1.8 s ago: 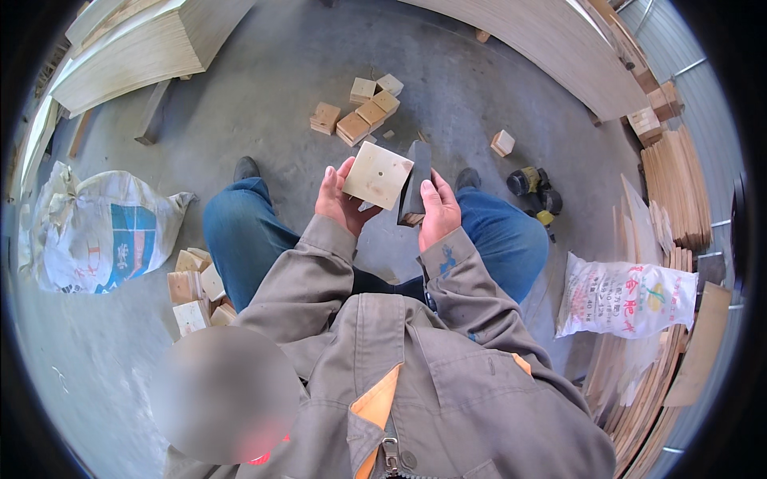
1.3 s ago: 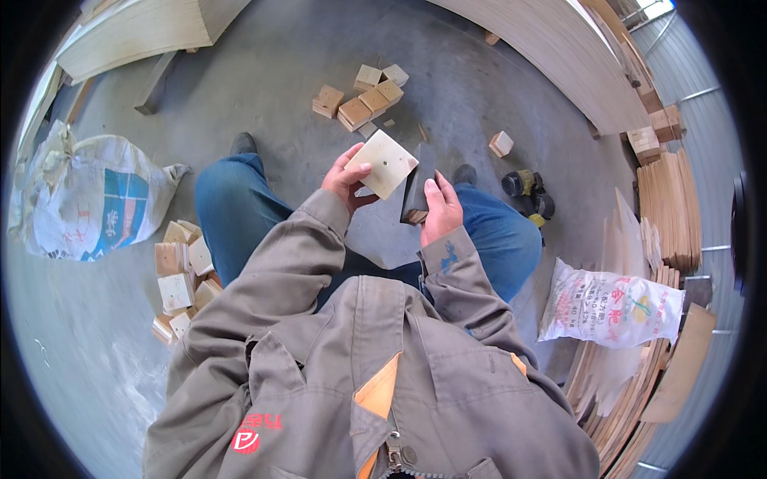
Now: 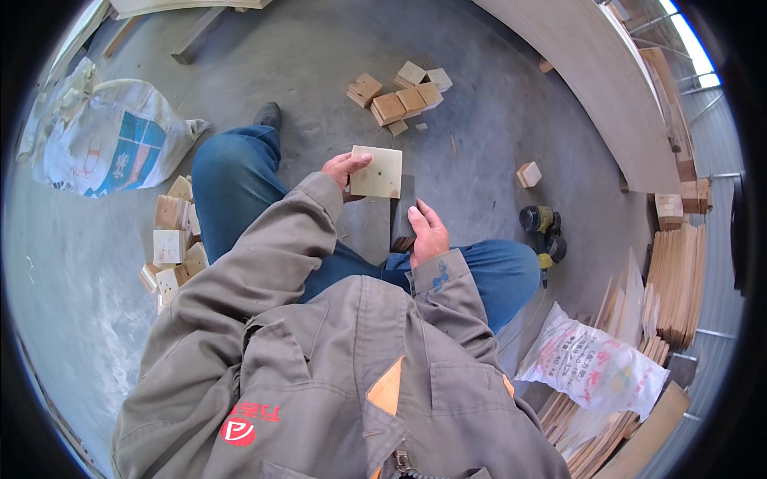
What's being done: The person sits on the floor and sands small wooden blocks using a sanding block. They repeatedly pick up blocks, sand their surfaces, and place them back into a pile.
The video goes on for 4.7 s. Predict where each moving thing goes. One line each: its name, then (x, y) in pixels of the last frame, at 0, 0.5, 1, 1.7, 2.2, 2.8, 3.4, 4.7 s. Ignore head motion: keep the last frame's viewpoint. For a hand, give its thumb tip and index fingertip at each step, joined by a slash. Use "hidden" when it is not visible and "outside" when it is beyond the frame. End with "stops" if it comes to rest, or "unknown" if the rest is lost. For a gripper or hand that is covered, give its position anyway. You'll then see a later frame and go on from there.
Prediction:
dark sanding block: (404, 216) (405, 213) (405, 213) (405, 212) (406, 211) (408, 209) (402, 209) (413, 203)
left hand: (365, 155)/(372, 157) (370, 162)/(372, 155) (361, 150)/(372, 156) (370, 158)/(370, 159) (373, 165)/(376, 158) (369, 169)/(373, 161) (375, 171)/(372, 159) (359, 149)/(364, 161)
right hand: (412, 209)/(412, 198) (413, 208)/(410, 197) (413, 207)/(410, 197) (413, 207)/(410, 197) (415, 206)/(410, 197) (417, 202)/(413, 191) (409, 202)/(407, 192) (425, 197)/(421, 191)

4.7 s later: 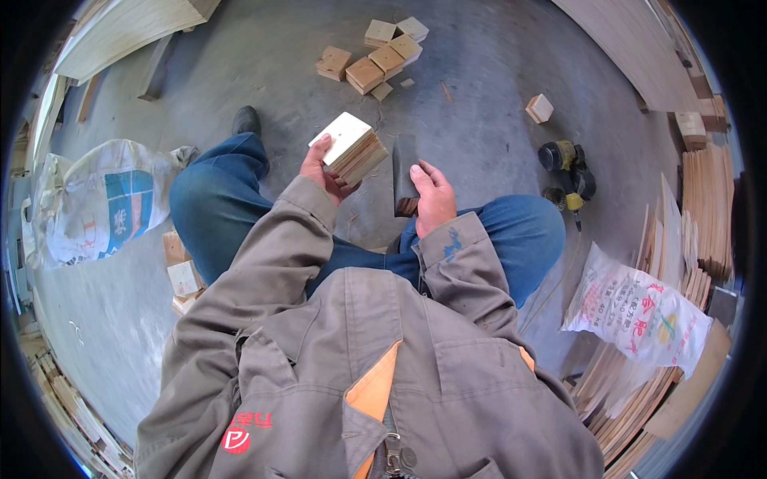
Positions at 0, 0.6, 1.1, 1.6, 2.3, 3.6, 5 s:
dark sanding block: (405, 176) (406, 174) (400, 167) (358, 167) (355, 163) (429, 152) (425, 161)
pale plywood block with hole: (349, 148) (348, 140) (345, 137) (357, 131) (365, 136) (353, 140) (182, 274)
left hand: (327, 135)/(342, 143) (315, 133)/(349, 149) (312, 135)/(340, 145) (325, 134)/(362, 132) (338, 134)/(366, 134) (317, 135)/(356, 148) (173, 280)/(186, 279)
right hand: (415, 167)/(412, 160) (417, 167)/(414, 158) (399, 181)/(414, 156) (366, 205)/(360, 174) (365, 200)/(360, 168) (422, 159)/(444, 140) (424, 158)/(440, 141)

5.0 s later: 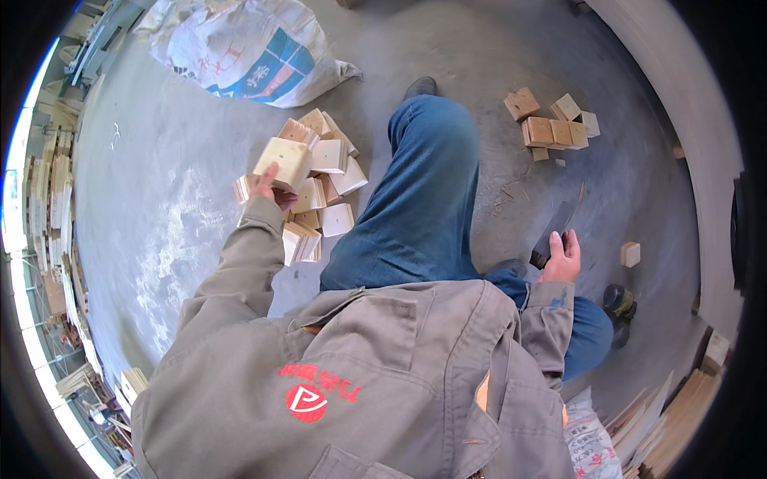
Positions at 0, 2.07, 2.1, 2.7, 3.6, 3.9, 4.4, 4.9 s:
dark sanding block: (551, 236) (531, 242) (529, 241) (529, 244) (526, 243) (525, 242) (526, 239) (556, 239)
pale plywood block with hole: (283, 164) (354, 169) (355, 169) (358, 170) (356, 170) (353, 177) (349, 185) (349, 185)
left hand: (273, 162)/(279, 171) (379, 208)/(380, 188) (379, 208)/(381, 189) (381, 207)/(382, 200) (394, 214)/(396, 198) (388, 214)/(388, 210) (391, 230)/(392, 223) (367, 256)/(368, 248)
right hand: (555, 234)/(569, 229) (532, 243)/(547, 235) (531, 242)/(547, 235) (530, 246)/(546, 238) (526, 245)/(542, 235) (525, 245)/(540, 236) (525, 241)/(541, 233) (564, 240)/(570, 232)

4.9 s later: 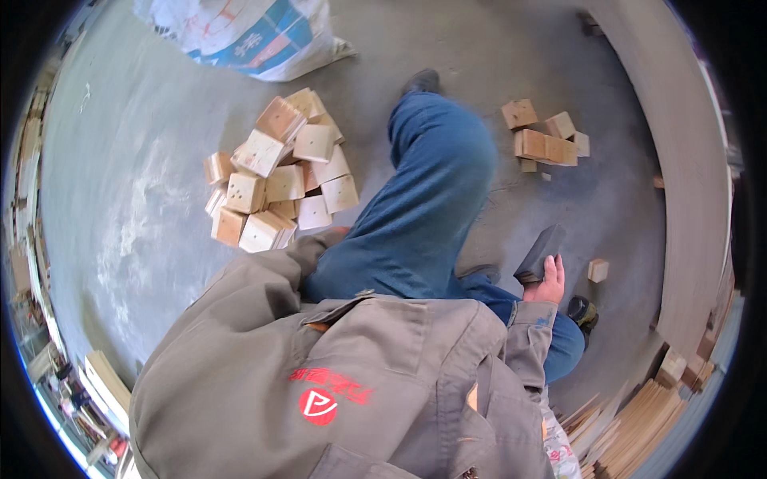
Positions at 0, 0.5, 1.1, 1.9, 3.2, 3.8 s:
dark sanding block: (539, 255) (630, 325) (617, 305) (594, 296) (585, 279) (585, 281)
orange-brown wooden block: (530, 144) (530, 144) (530, 144) (530, 144) (510, 138) (508, 138)
left hand: (343, 250)/(343, 240) (335, 189)/(334, 175) (391, 6)/outside (507, 145)/(518, 118) (496, 148)/(503, 121) (497, 149)/(500, 120)
right hand: (548, 258)/(553, 249) (633, 346)/(641, 319) (627, 321)/(628, 301) (608, 305)/(586, 291) (599, 286)/(577, 280) (600, 286)/(578, 283)

